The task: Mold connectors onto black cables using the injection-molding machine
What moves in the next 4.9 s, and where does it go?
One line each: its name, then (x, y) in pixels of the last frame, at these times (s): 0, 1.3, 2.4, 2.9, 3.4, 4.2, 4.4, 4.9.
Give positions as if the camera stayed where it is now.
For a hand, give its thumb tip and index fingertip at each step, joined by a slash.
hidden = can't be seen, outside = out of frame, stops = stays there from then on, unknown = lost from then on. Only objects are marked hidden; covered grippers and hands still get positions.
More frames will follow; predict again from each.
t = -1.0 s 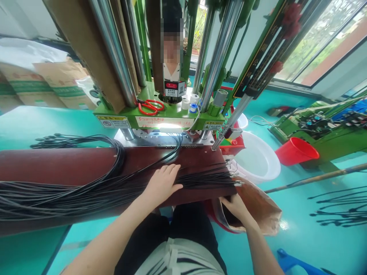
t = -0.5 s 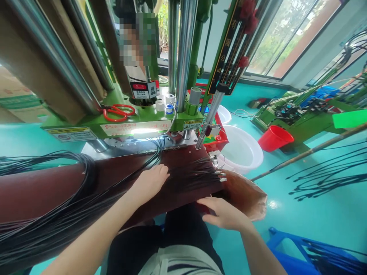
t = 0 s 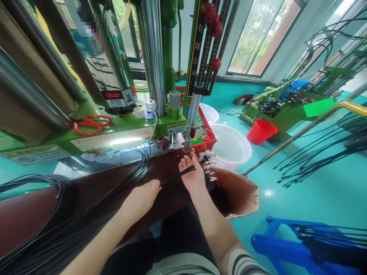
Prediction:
metal connector jig bar: (137, 160) (137, 160) (137, 160) (153, 162) (176, 168) (181, 169) (179, 169) (174, 170)
bunch of black cables with metal plugs: (171, 179) (196, 166) (180, 191) (150, 193) (156, 193) (165, 192) (170, 195) (168, 193)
left hand: (159, 189)/(155, 193) (202, 166)/(202, 170) (186, 183)/(185, 189) (158, 186)/(157, 191) unknown
right hand: (192, 158)/(191, 153) (206, 159)/(208, 165) (173, 174)/(157, 171) (170, 164)/(168, 162) (187, 177)/(180, 176) (189, 178)/(184, 171) (189, 179)/(184, 171) (185, 182)/(181, 173)

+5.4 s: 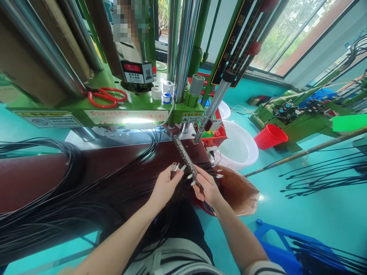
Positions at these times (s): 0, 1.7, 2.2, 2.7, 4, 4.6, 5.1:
metal connector jig bar: (186, 159) (177, 162) (176, 163) (175, 163) (170, 168) (168, 169) (160, 162)
bunch of black cables with metal plugs: (174, 182) (171, 187) (170, 188) (169, 188) (168, 191) (173, 191) (171, 183)
left hand: (183, 171)/(178, 176) (173, 166)/(171, 171) (170, 166)/(167, 171) (162, 162)/(162, 170) (162, 165)/(156, 175) (142, 171)/(146, 178) (111, 164)/(115, 164)
right hand: (197, 174)/(192, 164) (191, 179)/(185, 169) (192, 178)/(186, 168) (190, 179)/(185, 169) (187, 183)/(181, 173) (191, 171)/(183, 166) (179, 157)/(175, 157)

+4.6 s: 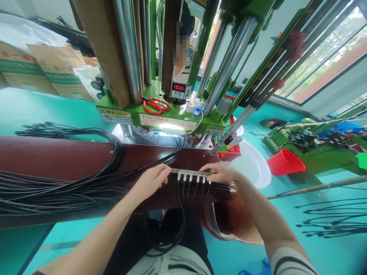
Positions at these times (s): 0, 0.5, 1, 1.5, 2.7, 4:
metal connector jig bar: (190, 173) (181, 165) stops
bunch of black cables with metal plugs: (189, 195) (187, 185) stops
left hand: (170, 170)/(170, 177) (147, 159)/(147, 160) (156, 154)/(154, 157) stops
right hand: (208, 179)/(201, 173) (197, 164)/(193, 164) (199, 156)/(197, 159) (199, 156)/(196, 159) (199, 156)/(196, 159) (169, 116)/(169, 115)

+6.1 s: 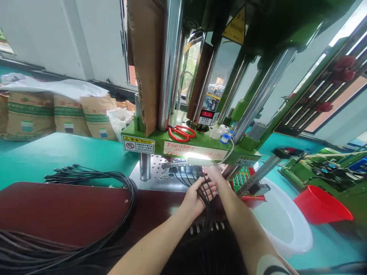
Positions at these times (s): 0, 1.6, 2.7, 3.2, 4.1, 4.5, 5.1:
metal connector jig bar: (200, 221) (200, 221) (193, 184) (191, 178) (189, 169) hidden hidden
metal connector jig bar: (183, 164) (195, 195) hidden hidden (194, 196) stops
bunch of black cables with metal plugs: (211, 243) (211, 243) (212, 240) (197, 193) (193, 195) stops
bunch of black cables with molded plugs: (204, 195) hidden (105, 175) stops
right hand: (206, 157)/(203, 163) (223, 206)/(216, 200) (221, 186)/(211, 181) unknown

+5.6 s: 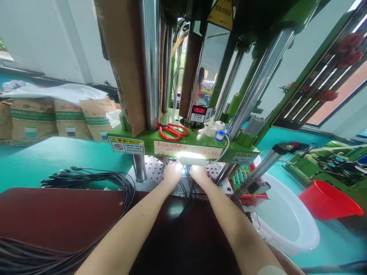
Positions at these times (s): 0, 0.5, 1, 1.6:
left hand: (176, 166)/(178, 164) (184, 169)/(183, 169) (184, 166)/(184, 166) (186, 168)/(184, 165)

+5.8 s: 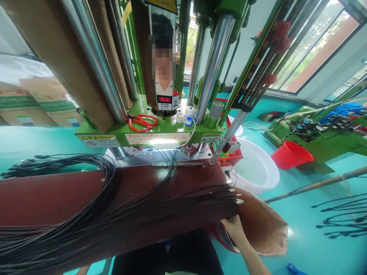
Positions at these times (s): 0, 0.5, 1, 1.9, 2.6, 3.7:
bunch of black cables with metal plugs: hidden hidden hidden (190, 194) (205, 217) (182, 207)
right hand: (219, 212)/(221, 204) (219, 213)/(221, 205) (222, 214)/(220, 209) (212, 236)/(202, 205) (209, 201)/(198, 191) (198, 180)/(194, 175)

